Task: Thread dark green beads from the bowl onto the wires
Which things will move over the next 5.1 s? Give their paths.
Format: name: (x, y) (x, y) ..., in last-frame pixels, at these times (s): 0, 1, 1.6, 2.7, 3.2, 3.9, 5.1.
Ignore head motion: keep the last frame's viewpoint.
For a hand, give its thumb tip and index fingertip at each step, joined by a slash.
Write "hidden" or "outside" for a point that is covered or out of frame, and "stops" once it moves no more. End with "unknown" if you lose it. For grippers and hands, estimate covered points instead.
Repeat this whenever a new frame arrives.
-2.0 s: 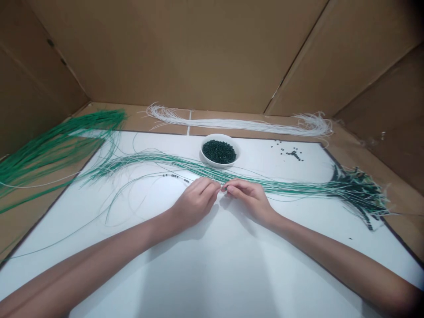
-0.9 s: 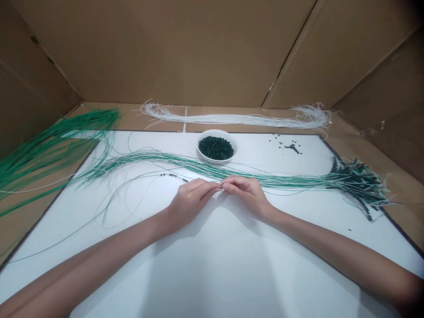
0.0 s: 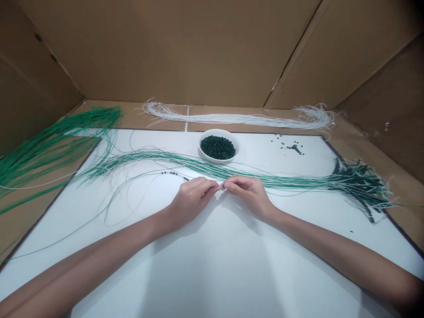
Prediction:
left hand: (216, 189)/(218, 190) (217, 191)/(219, 191) (216, 186)/(219, 185) (216, 187)/(220, 186) (216, 187)/(220, 186) (218, 189)/(221, 189) (216, 188)/(222, 175)
right hand: (226, 184)/(223, 189) (222, 186)/(221, 187) (228, 184)/(223, 180) (226, 187)/(223, 182) (226, 187)/(222, 183) (227, 189)/(224, 188) (228, 190)/(223, 190)

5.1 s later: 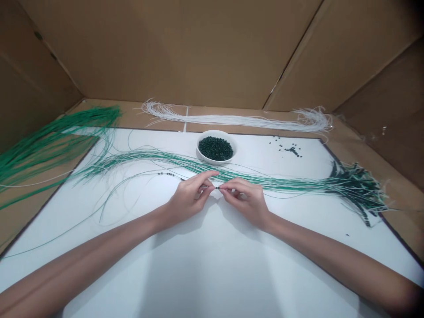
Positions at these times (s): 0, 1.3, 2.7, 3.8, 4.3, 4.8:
thin green wire strand with beads: (154, 173) (163, 172) (152, 166) (160, 167) stops
left hand: (212, 190)/(218, 176) (206, 183)/(211, 180) (206, 181)/(211, 185) (213, 188)/(216, 189) (214, 191)/(217, 192) (214, 192)/(218, 193)
right hand: (224, 192)/(219, 191) (242, 183)/(239, 188) (212, 151)/(209, 153) (228, 189)/(224, 187) (227, 193)/(222, 189) (227, 193)/(224, 189)

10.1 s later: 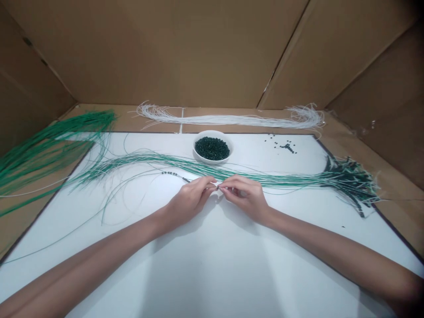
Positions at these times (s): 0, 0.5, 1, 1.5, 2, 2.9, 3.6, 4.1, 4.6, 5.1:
left hand: (212, 191)/(217, 184) (213, 191)/(215, 191) (211, 190)/(214, 189) (204, 180)/(205, 181) (204, 180)/(206, 181) (208, 186)/(210, 186) (208, 186)/(210, 185) (210, 188)/(213, 187) unknown
right hand: (225, 190)/(219, 189) (224, 192)/(219, 192) (225, 182)/(219, 182) (216, 156)/(214, 156) (218, 151)/(216, 153) (223, 183)/(222, 181) (222, 184)/(222, 182) (221, 184)/(220, 183) (221, 184)/(220, 186) (222, 183)/(220, 188)

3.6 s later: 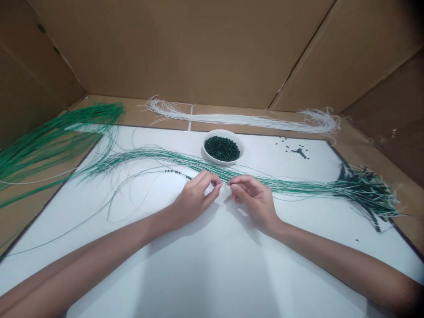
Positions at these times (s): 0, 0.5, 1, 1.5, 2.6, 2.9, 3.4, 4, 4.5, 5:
dark green bead: (229, 183) (228, 184) (228, 185) (228, 185) (226, 185) (225, 185) (225, 185) (215, 183) stops

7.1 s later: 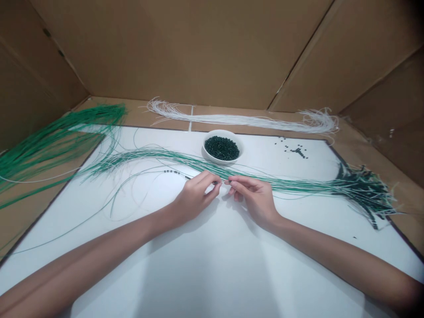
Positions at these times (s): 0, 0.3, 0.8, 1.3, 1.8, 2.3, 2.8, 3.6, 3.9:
right hand: (232, 184)/(229, 180) (232, 184)/(228, 180) (230, 185)/(228, 183) (227, 189)/(226, 185) (229, 187)/(226, 185) (229, 188)/(226, 186) (228, 189)/(227, 187) (228, 187)/(227, 189) (230, 186)/(228, 190)

